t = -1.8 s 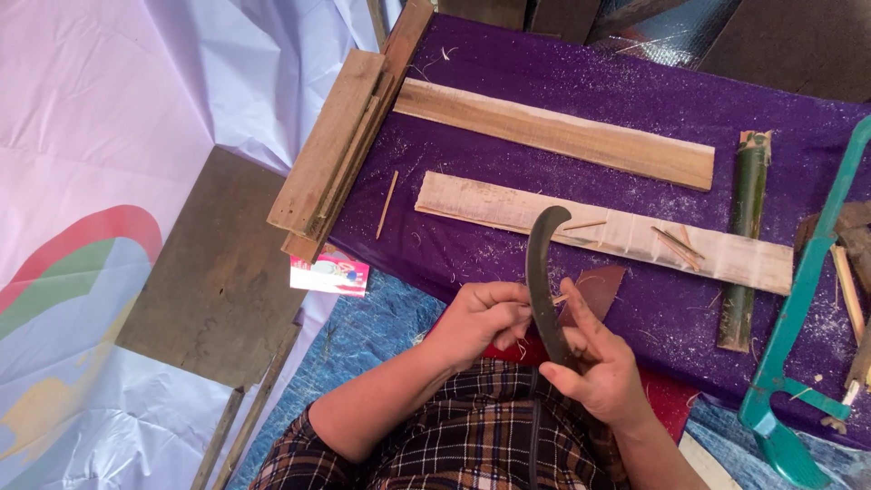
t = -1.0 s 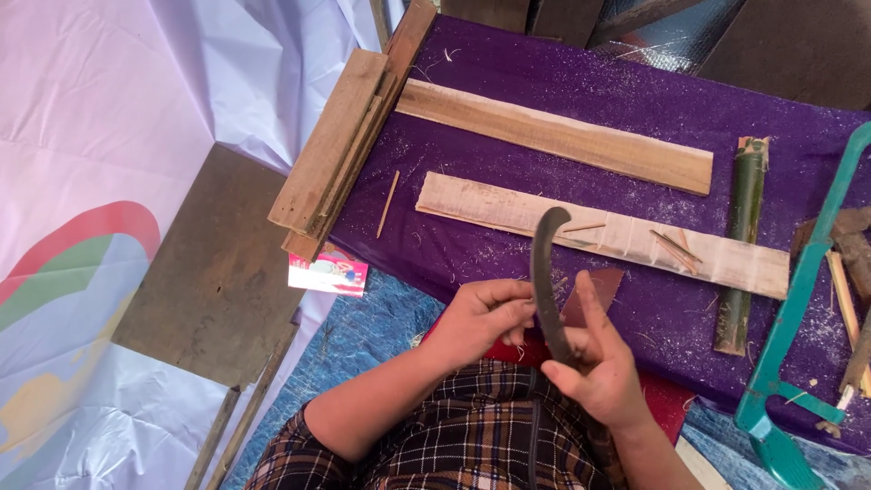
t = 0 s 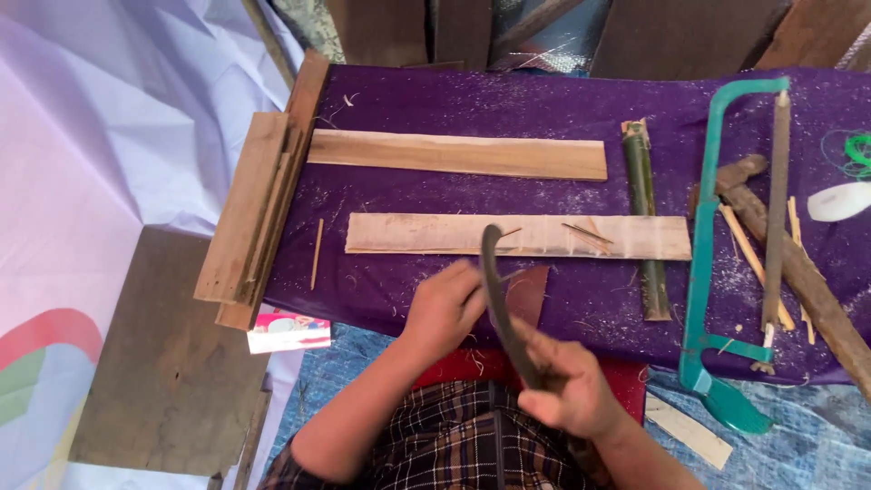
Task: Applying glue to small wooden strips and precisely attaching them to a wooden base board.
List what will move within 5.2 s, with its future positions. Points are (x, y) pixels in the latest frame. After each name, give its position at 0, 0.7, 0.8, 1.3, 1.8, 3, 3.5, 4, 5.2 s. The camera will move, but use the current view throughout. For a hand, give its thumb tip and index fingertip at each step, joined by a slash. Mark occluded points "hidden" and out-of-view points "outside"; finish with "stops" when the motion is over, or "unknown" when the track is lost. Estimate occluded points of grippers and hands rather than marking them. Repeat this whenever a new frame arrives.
curved machete knife: (512, 343) (522, 348) (499, 355) (520, 322) (509, 331) (491, 333) (483, 331) (493, 333) (471, 338)
small thin wooden strip: (523, 280) (586, 233) stops
small thin wooden strip: (509, 233) (512, 231) (507, 235) (516, 279) (515, 304) (503, 306) (492, 305) (494, 310) (478, 308)
left hand: (487, 287)/(484, 294) (513, 237)/(507, 232) (505, 243)/(492, 239) (500, 285)/(493, 286) (497, 317)/(504, 316) (474, 328)/(466, 334) (470, 317)/(459, 334) (473, 331)/(473, 334) (462, 314)/(454, 339)
right hand: (518, 392)/(506, 323) (529, 394)/(522, 311) (513, 399)/(501, 316) (519, 359)/(553, 268) (506, 365)/(506, 300) (492, 371)/(514, 281) (488, 373)/(506, 284) (496, 375)/(490, 301) (475, 382)/(493, 289)

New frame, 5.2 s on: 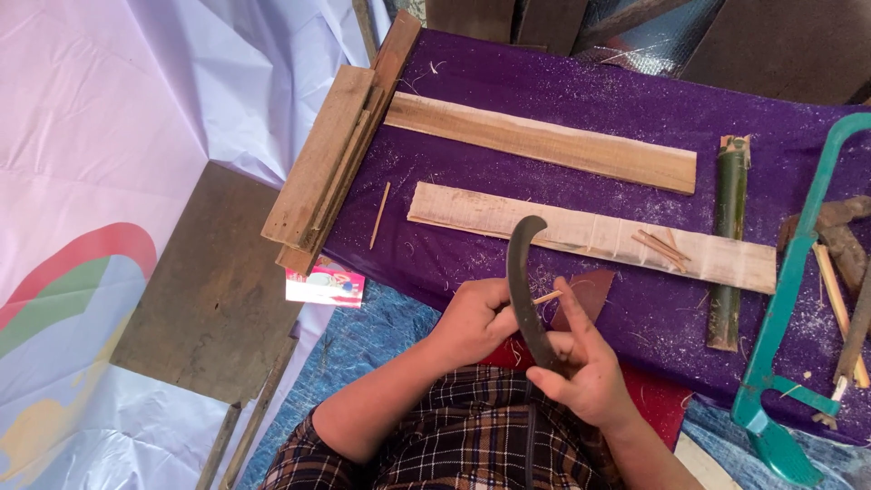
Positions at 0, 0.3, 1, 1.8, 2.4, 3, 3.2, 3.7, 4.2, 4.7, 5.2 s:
curved machete knife: (532, 327) (579, 313) (571, 324) (561, 329) (559, 325) (568, 325) (559, 318) (555, 323) (549, 323) (532, 320) (544, 326)
left hand: (531, 301)/(517, 324) (514, 316)/(502, 331) (531, 297)/(528, 306) (535, 296)/(531, 293) (530, 288)/(537, 280) (535, 298)/(544, 267) (536, 301)/(539, 273) (533, 303)/(533, 310) (527, 301)/(509, 314) (522, 306)/(513, 321) (540, 295)/(526, 316)
right hand: (529, 370)/(563, 283) (569, 347)/(577, 287) (569, 370)/(560, 293) (559, 369)/(547, 297) (555, 356)/(534, 293) (564, 359)/(563, 278) (553, 359)/(554, 285) (549, 348)/(567, 279) (542, 348)/(562, 283) (528, 362)/(547, 284) (538, 361)/(571, 273)

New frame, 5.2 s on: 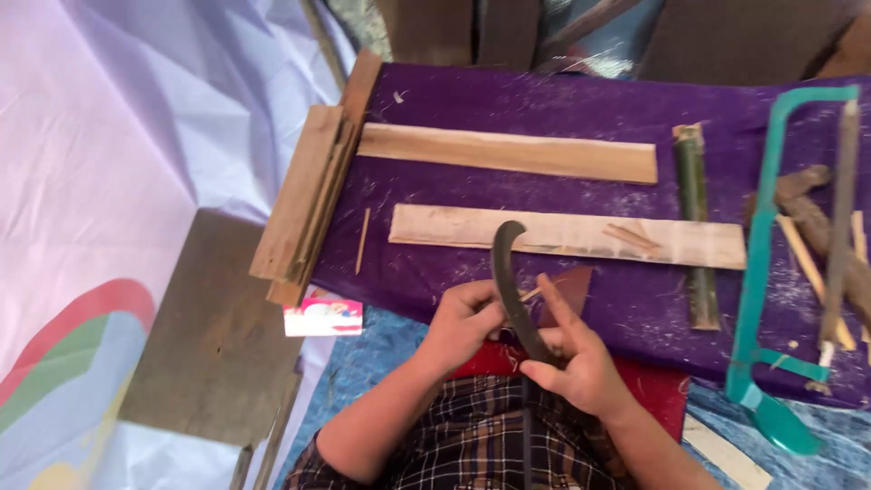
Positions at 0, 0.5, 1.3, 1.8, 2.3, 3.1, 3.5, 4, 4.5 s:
small thin wooden strip: (529, 294) (529, 292) (525, 299) (527, 295) (529, 305) (517, 300) (514, 300) (512, 290) (518, 302)
left hand: (515, 300)/(504, 322) (512, 305)/(527, 289) (506, 303)/(524, 300) (505, 310)/(520, 301) (514, 320)/(513, 330) (503, 316)/(490, 331) (504, 314)/(511, 317) (505, 309)/(513, 305) (509, 318)/(504, 318)
right hand: (523, 364)/(544, 276) (528, 367)/(556, 276) (522, 372)/(551, 280) (530, 371)/(548, 287) (523, 368)/(545, 283) (518, 368)/(527, 303) (512, 378)/(516, 316) (517, 383)/(518, 319) (515, 371)/(529, 290)

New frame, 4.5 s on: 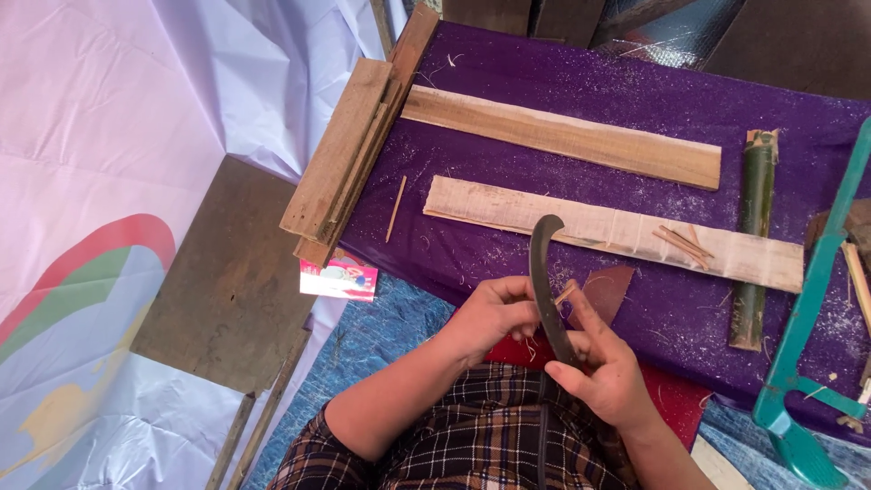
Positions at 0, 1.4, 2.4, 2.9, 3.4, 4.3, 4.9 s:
curved machete knife: (553, 324) (565, 320) (662, 332) outside outside (799, 457) outside
small thin wooden strip: (562, 295) (543, 303) (556, 314) (599, 323) (610, 330) (600, 314) (609, 293)
left hand: (549, 310)/(545, 310) (535, 308)/(547, 306) (544, 321)/(569, 317) (593, 328)/(604, 333) (606, 336)/(615, 345) (598, 318)/(605, 329) (591, 299)/(607, 306)
right hand: (548, 366)/(574, 285) (562, 365)/(585, 286) (658, 358)/(662, 299) outside outside (748, 488)/outside outside

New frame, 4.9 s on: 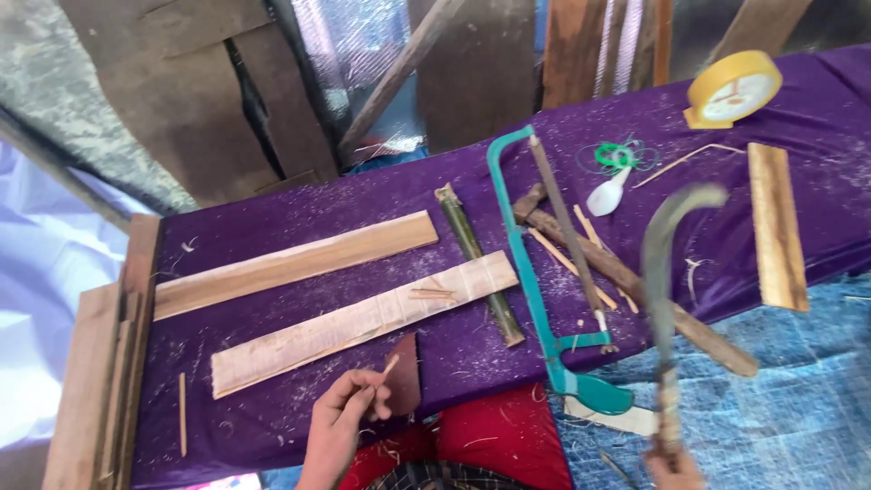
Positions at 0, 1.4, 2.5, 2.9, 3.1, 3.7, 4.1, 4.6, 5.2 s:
curved machete knife: (663, 333) (588, 148) stops
small thin wooden strip: (433, 291) (433, 291) hidden hidden hidden hidden (439, 290) (451, 285) (473, 283)
small thin wooden strip: (388, 369) (480, 320) (491, 259) stops
left hand: (371, 387)/(386, 383) (462, 325)/(466, 336) (475, 262)/(482, 253) (477, 269)/(481, 249) (474, 274)/(475, 243) (441, 292)/(432, 264) (422, 292)/(423, 283) (429, 282)/(431, 269) (455, 266)/(459, 270)
right hand: (645, 455)/(652, 444) (489, 322)/(484, 314) (497, 270)/(499, 268) (514, 263)/(508, 259) (528, 281)/(519, 263) (475, 302)/(475, 282) (451, 288)/(449, 281) (465, 284)/(464, 285) (479, 283)/(479, 287)

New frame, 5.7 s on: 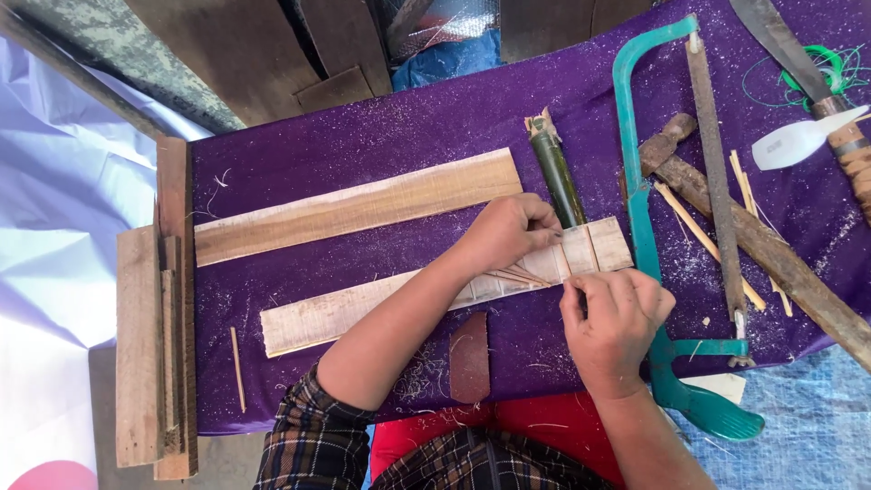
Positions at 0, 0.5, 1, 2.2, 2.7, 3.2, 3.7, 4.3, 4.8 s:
small thin wooden strip: (565, 259) (558, 262) (563, 257) (559, 260) (593, 249) (566, 259) (560, 256) (557, 263) (554, 263)
left hand: (557, 242)/(560, 233) (551, 240)/(556, 230) (543, 235)/(551, 230) (554, 240)/(544, 239) (551, 231)/(542, 236) (543, 237)/(543, 233) (539, 242)/(546, 238) (535, 241)/(547, 239) (502, 246)/(513, 238)
right hand: (577, 275)/(573, 281) (572, 277)/(571, 284) (580, 275)/(578, 282) (569, 278)/(568, 280) (595, 278)/(591, 282) (576, 281)/(572, 284) (574, 279)/(569, 279) (593, 284)/(591, 278) (576, 304)/(585, 287)

